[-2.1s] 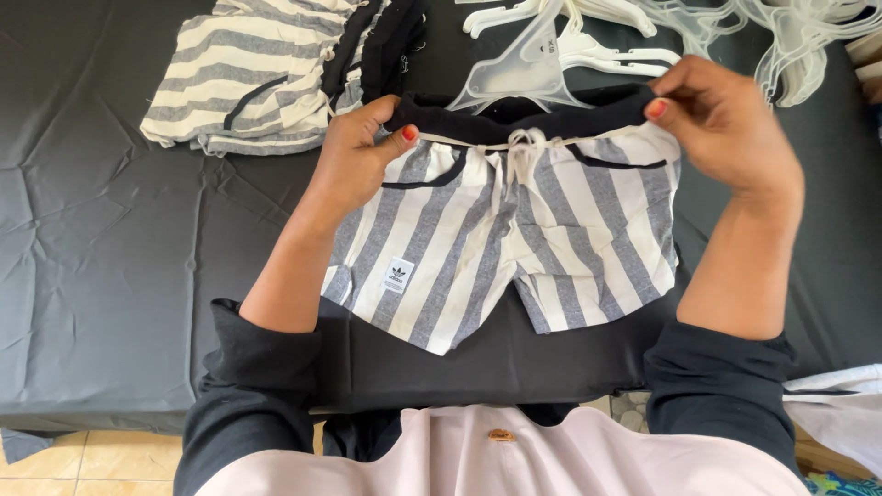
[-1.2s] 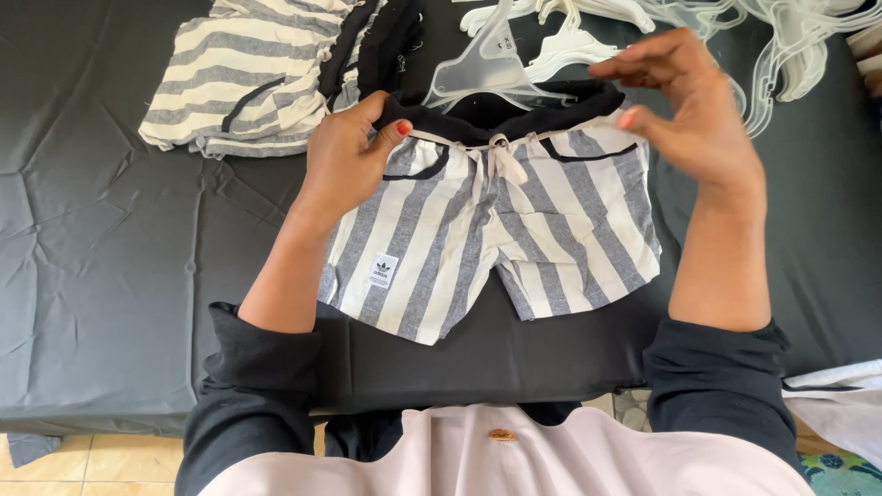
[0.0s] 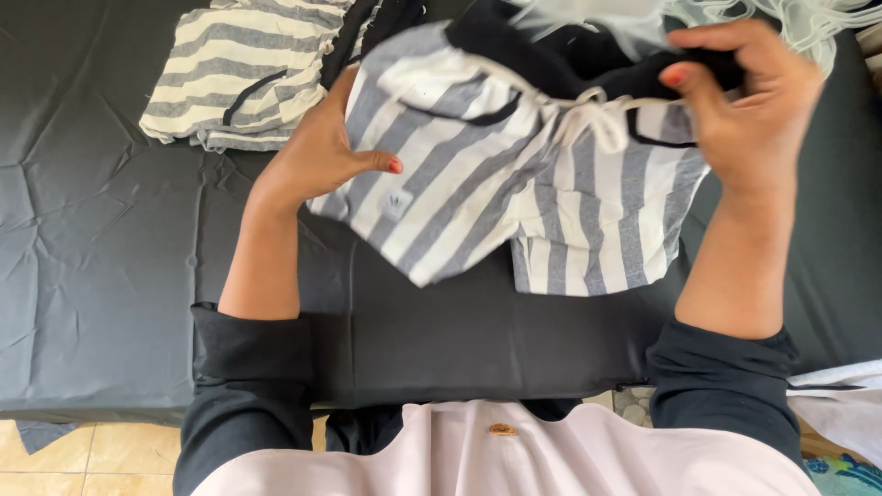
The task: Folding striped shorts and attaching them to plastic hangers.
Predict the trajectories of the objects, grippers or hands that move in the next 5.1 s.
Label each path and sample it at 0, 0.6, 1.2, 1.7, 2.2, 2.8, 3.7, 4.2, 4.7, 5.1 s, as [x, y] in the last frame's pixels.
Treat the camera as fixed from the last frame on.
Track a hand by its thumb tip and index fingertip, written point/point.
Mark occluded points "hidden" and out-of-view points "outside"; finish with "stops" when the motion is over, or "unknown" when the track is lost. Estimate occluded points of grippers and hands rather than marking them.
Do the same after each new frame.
striped shorts on clear plastic hanger: [531, 165] [566, 137] [600, 151] [647, 182] [782, 299] [861, 423] outside outside outside outside
left hand: [404, 164]/[356, 67] [375, 89]/[386, 96] [401, 102]/[411, 92] [427, 127]/[442, 117] [545, 176]/[561, 183] [719, 315]/[733, 320] [808, 415]/[820, 400] [779, 453]/[790, 436] [800, 457]/[827, 431] [789, 398]/[830, 381]
right hand: [673, 54]/[679, 41] [719, 63]/[776, 42] [740, 76]/[817, 63] [806, 115]/outside outside outside outside unknown

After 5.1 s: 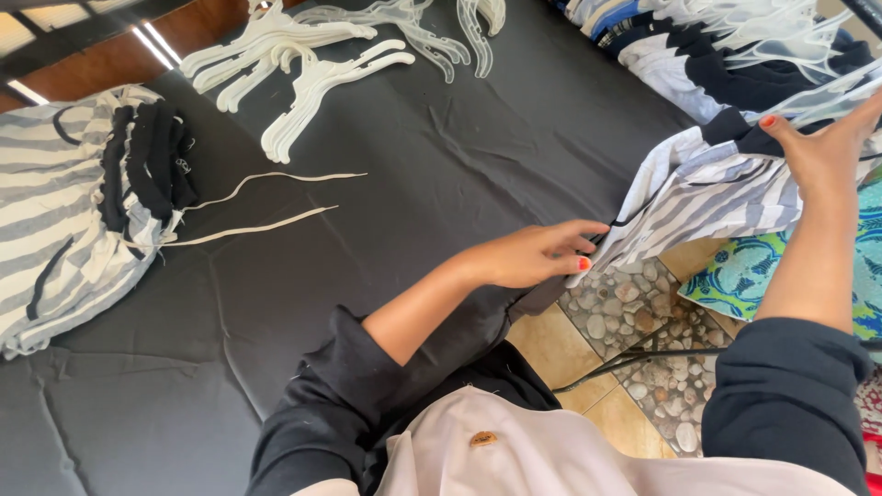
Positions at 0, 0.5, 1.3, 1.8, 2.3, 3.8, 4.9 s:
striped shorts on clear plastic hanger: [724, 200] [695, 201] [598, 251] stops
striped shorts with black waistband and drawstring: [62, 214] [62, 214] [62, 214] [62, 214] outside [206, 342] [255, 286]
left hand: [584, 263]/[606, 231] [442, 251]/[459, 217] [220, 252]/[213, 225] [109, 266]/[87, 245] [81, 246]/[84, 245] [235, 227]/[239, 193] [49, 307]/[28, 323]
right hand: [765, 110]/outside [751, 98]/[789, 108] [353, 185]/[342, 126] [305, 246]/[285, 224] [301, 250]/[282, 229] [318, 314]/[328, 280] [414, 47]/[409, 62]

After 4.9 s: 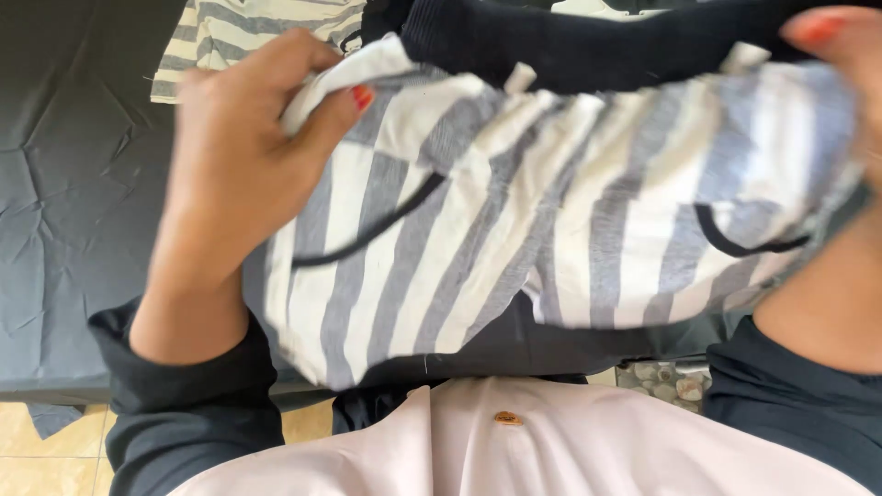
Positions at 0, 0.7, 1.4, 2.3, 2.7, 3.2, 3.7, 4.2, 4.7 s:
striped shorts with black waistband and drawstring: [537, 193] [485, 225] [488, 223] [494, 220] [492, 223] [501, 222] [495, 224] stops
left hand: [353, 91]/[331, 95] [488, 236]/[493, 172] [466, 291]/[482, 227] [442, 249]/[440, 204] [500, 157]/[514, 128] [541, 141]/[558, 124] [535, 142]/[552, 125] [533, 142]/[551, 125] [531, 139]/[555, 119]
right hand: [832, 25]/[801, 38] [496, 213]/[499, 160] [511, 288]/[507, 220] [685, 160]/[670, 137] [704, 130]/[697, 120] [742, 37]/[754, 29] outside outside outside

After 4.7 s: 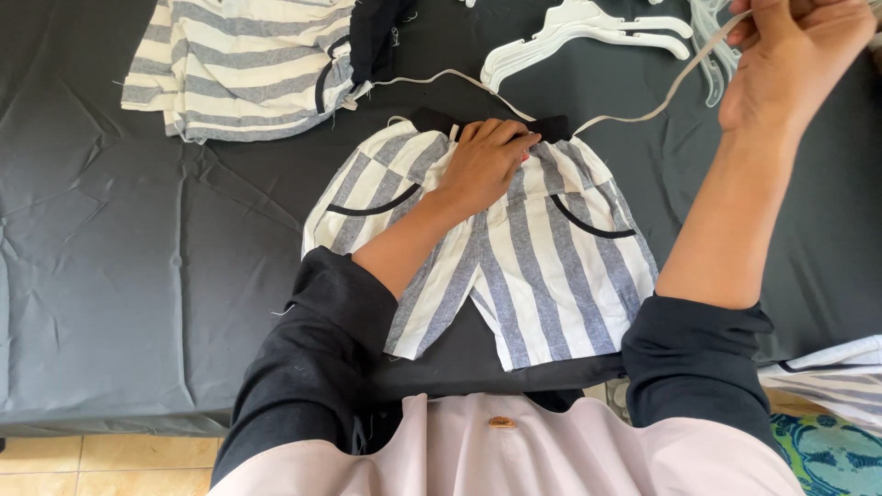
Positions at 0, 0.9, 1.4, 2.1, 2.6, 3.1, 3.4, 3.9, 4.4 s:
left hand: [516, 154]/[540, 135] [516, 146]/[538, 112] [512, 144]/[535, 111] [521, 142]/[532, 111] [519, 150]/[532, 113] [452, 132]/[492, 107] [343, 122]/[407, 104] [307, 162]/[378, 137] [371, 81]/[391, 54]
right hand: outside [572, 129]/[562, 132] [564, 131]/[557, 136] [535, 135]/[533, 138] [524, 144]/[528, 137] [539, 164]/[541, 95] [548, 168]/[563, 70] [551, 170]/[559, 77] [537, 165]/[537, 96]

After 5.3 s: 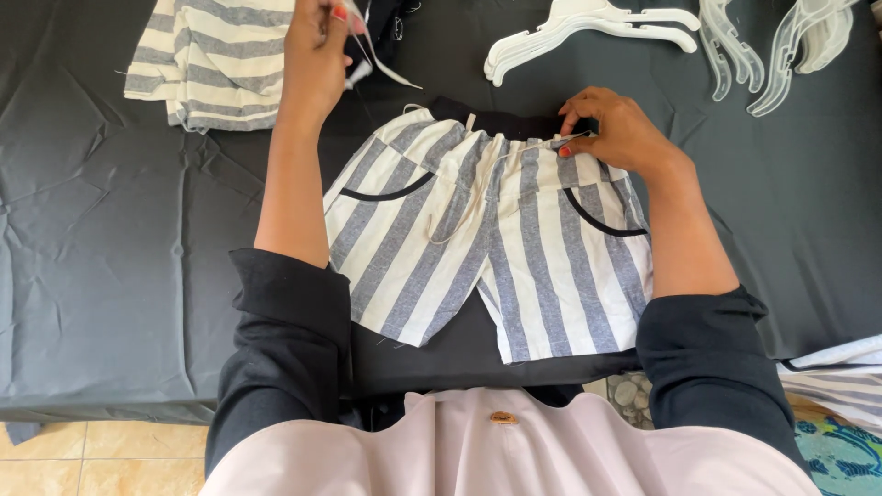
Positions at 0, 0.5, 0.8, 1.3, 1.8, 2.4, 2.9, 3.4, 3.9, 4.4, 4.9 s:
left hand: [337, 10]/[346, 11] [442, 133]/[448, 110] [405, 69]/[414, 72] outside [416, 107]/[429, 116] [437, 107]/[455, 76] [449, 108]/[449, 97] [456, 143]/[457, 148] [484, 137]/[496, 84] [374, 5]/[366, 8] unknown
right hand: [562, 152]/[566, 138] [575, 154]/[579, 144] [576, 153]/[578, 141] [579, 149]/[583, 136] [582, 151]/[583, 139] [582, 151]/[585, 138] [558, 148]/[561, 106] [517, 141]/[497, 141] [509, 133]/[501, 128] [515, 133]/[500, 126] [543, 116]/[519, 99]

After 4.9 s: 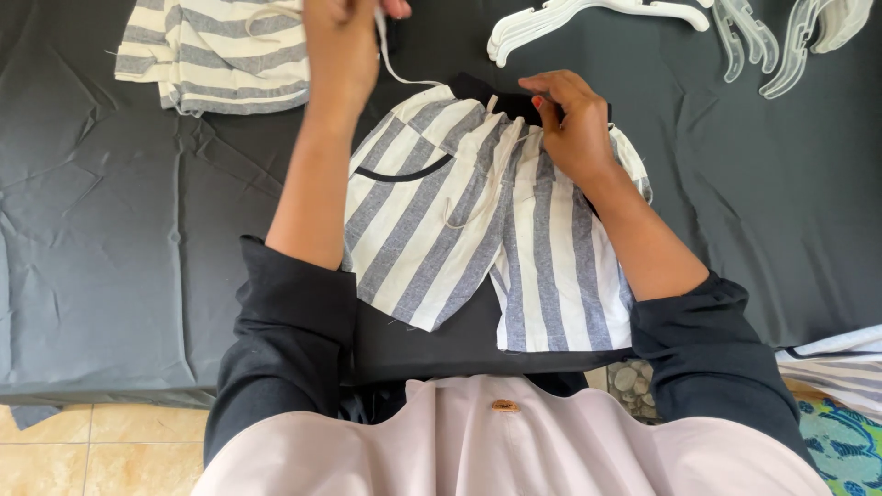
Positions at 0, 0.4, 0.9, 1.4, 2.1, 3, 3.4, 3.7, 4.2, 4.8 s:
right hand: [548, 100]/[523, 82] [521, 98]/[518, 78] [519, 102]/[528, 105] [543, 94]/[549, 93] [528, 110]/[535, 100] [526, 110]/[518, 98] [522, 113]/[514, 103] [518, 116]/[510, 101] [519, 118]/[504, 102] [517, 119]/[501, 104]

